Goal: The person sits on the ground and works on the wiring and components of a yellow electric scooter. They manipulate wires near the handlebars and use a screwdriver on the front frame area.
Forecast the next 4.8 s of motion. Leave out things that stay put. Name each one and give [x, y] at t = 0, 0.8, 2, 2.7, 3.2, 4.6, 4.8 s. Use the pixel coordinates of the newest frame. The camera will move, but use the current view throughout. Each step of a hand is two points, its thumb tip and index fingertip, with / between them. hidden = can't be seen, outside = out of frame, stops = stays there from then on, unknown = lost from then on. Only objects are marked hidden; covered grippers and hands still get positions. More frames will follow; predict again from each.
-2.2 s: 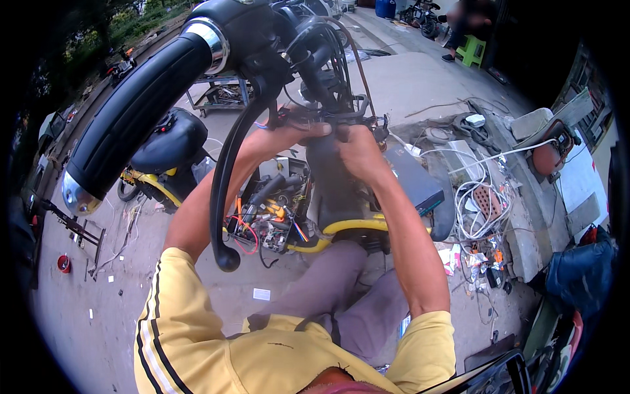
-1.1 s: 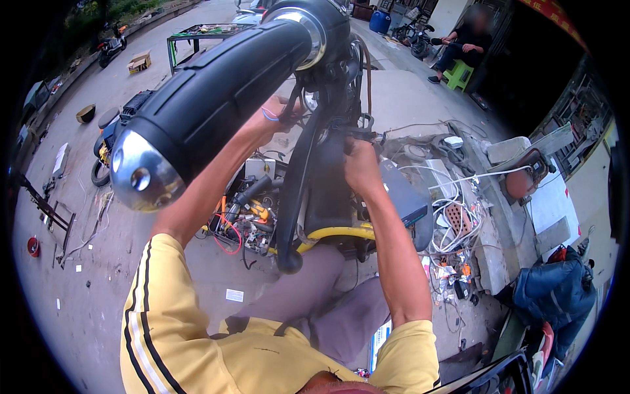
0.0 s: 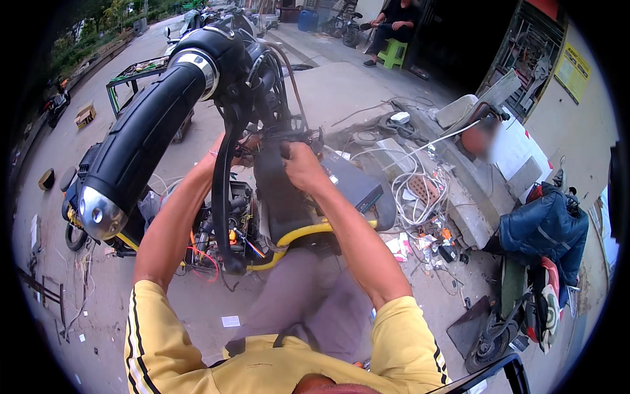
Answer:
round black ignition switch cap: hidden hidden [260, 164] [268, 166] [265, 165] [250, 160] [247, 159]
left hand: [261, 135]/[260, 144] [261, 153]/[273, 145] [266, 168]/[260, 149] [273, 174]/[264, 154] [271, 176]/[259, 154] [259, 167]/[255, 146] [256, 161]/[253, 141]
right hand: [278, 158]/[275, 148] [288, 159]/[285, 153] [313, 163]/[314, 154] [339, 173]/[354, 152] [341, 180]/[351, 161] [311, 163]/[306, 154] [308, 162]/[303, 152]

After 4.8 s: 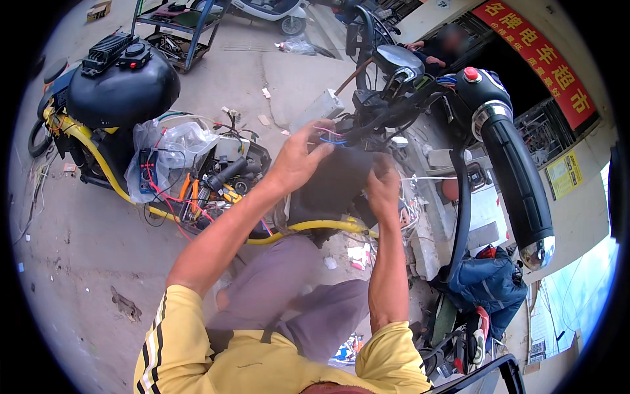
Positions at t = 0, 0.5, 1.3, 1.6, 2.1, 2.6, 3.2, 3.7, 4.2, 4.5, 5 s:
star-shaped metal tool: hidden hidden [378, 207] [355, 229] [339, 231] [351, 232] [347, 239] [337, 239] [327, 239] [325, 240] [352, 217]
left hand: [330, 147]/[331, 125] [335, 143]/[345, 124] [323, 133]/[331, 124] [312, 127]/[310, 120] [311, 126]/[307, 120] [289, 118]/[286, 100] [292, 125]/[290, 103] [288, 129]/[280, 106] [278, 131]/[258, 91] [301, 138]/[298, 123] [309, 142]/[312, 131]
right hand: [366, 166]/[364, 155] [366, 160]/[364, 153] [383, 210]/[384, 201] [351, 230]/[362, 224] [337, 237]/[348, 229] [348, 233]/[355, 228] [348, 241]/[351, 233] [334, 252]/[336, 242] [327, 253]/[335, 234] [323, 246]/[335, 236] [351, 222]/[357, 214]

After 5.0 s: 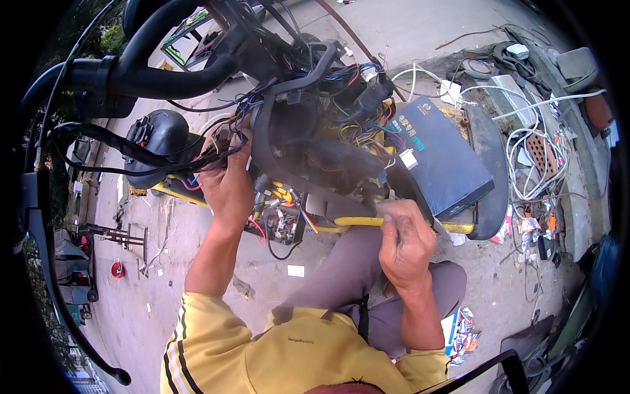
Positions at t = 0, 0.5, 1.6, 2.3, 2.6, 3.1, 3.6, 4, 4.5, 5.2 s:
left hand: [242, 140]/[244, 123] [242, 141]/[243, 126] [232, 144]/[234, 118] [229, 131]/[230, 120] [226, 127]/[230, 127] [219, 124]/[218, 127] [244, 130]/[247, 115] [247, 131]/[249, 111] [227, 122]/[231, 112] [214, 124]/[222, 106]
right hand: [387, 217]/[387, 207] [359, 193]/[393, 181] [378, 187]/[393, 165] [380, 189]/[396, 164] [379, 189]/[394, 163] [370, 181]/[387, 163] [374, 186]/[392, 165] [373, 187]/[392, 166] [367, 190]/[381, 170] [373, 198]/[385, 170]

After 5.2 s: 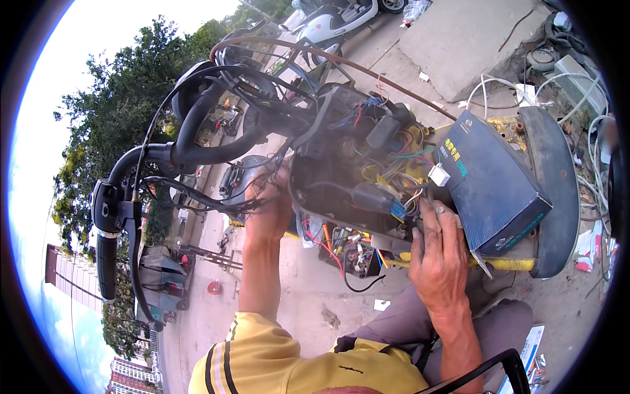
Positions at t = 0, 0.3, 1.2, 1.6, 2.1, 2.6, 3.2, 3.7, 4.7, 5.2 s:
star-shaped metal tool: hidden hidden [429, 238] [490, 274] [549, 291] [568, 303] [578, 286] [582, 262] [405, 244] [420, 243]
left hand: [275, 172]/[281, 157] [277, 168]/[283, 158] [304, 172]/[309, 159] [326, 209]/[290, 160] [318, 172]/[287, 149] [302, 172]/[287, 164] [303, 170]/[289, 161] [329, 185]/[291, 155] [340, 203]/[296, 164] [333, 213]/[294, 169]
right hand: [423, 232]/[427, 202] [426, 231]/[425, 205] [431, 246]/[438, 228] [483, 282]/[521, 260] [535, 302]/[567, 277] [564, 321]/[583, 291] [583, 296]/[592, 264] [589, 266]/[594, 240] [415, 252]/[399, 225] [409, 239]/[406, 223]

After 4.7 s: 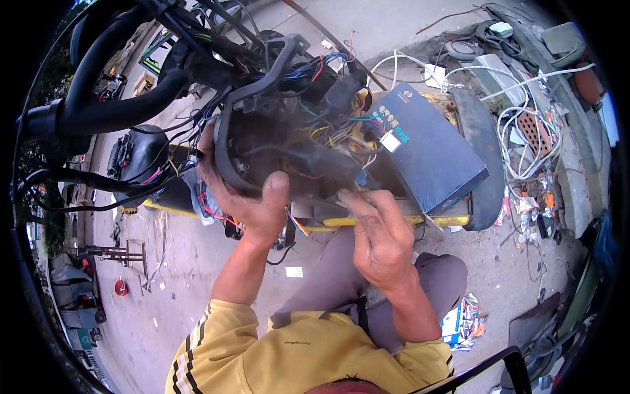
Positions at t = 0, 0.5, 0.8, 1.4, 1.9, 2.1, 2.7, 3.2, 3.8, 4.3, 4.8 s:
star-shaped metal tool: [349, 211] [368, 208] [380, 206] [436, 322] hidden hidden [346, 187] [359, 187] [472, 169] hidden hidden
left hand: [284, 173]/[212, 128] [280, 185]/[208, 133] [287, 191]/[201, 136] [293, 191]/[203, 136] [290, 165]/[217, 121] [297, 160]/[228, 114] [285, 181]/[211, 137] [297, 194]/[237, 162] [277, 196]/[242, 169] [272, 226]/[251, 203] [296, 261]/[268, 244]
right hand: [358, 217]/[345, 192] [351, 205]/[346, 189] [387, 212]/[379, 201] [483, 313]/[485, 308] unknown

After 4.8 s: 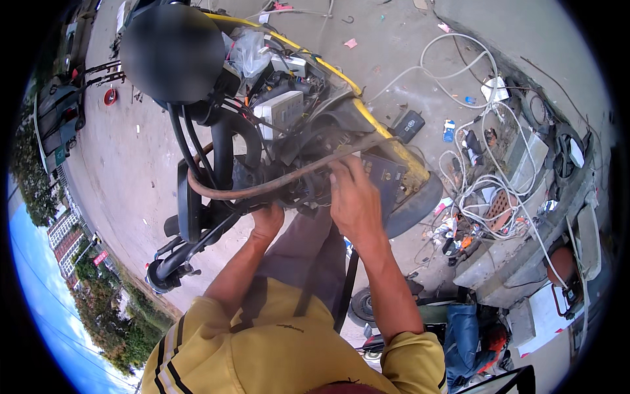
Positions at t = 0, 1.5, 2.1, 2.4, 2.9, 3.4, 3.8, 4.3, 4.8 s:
star-shaped metal tool: hidden hidden hidden hidden hidden [283, 263] [271, 271] [277, 271] hidden
left hand: [277, 193]/[266, 177] [220, 232]/[216, 221] [227, 237]/[230, 229] [226, 232]/[225, 231] [242, 194]/[220, 182] [282, 173]/[261, 145] [285, 182]/[268, 141] [286, 189]/[274, 152] [282, 189]/[264, 146]
right hand: [336, 180]/[333, 163] [351, 184]/[356, 154] [351, 187]/[351, 165] [336, 229]/[338, 215] [294, 268]/[294, 256] [284, 265]/[285, 261] [274, 273]/[272, 268] [277, 274]/[279, 270] [272, 277]/[274, 275]

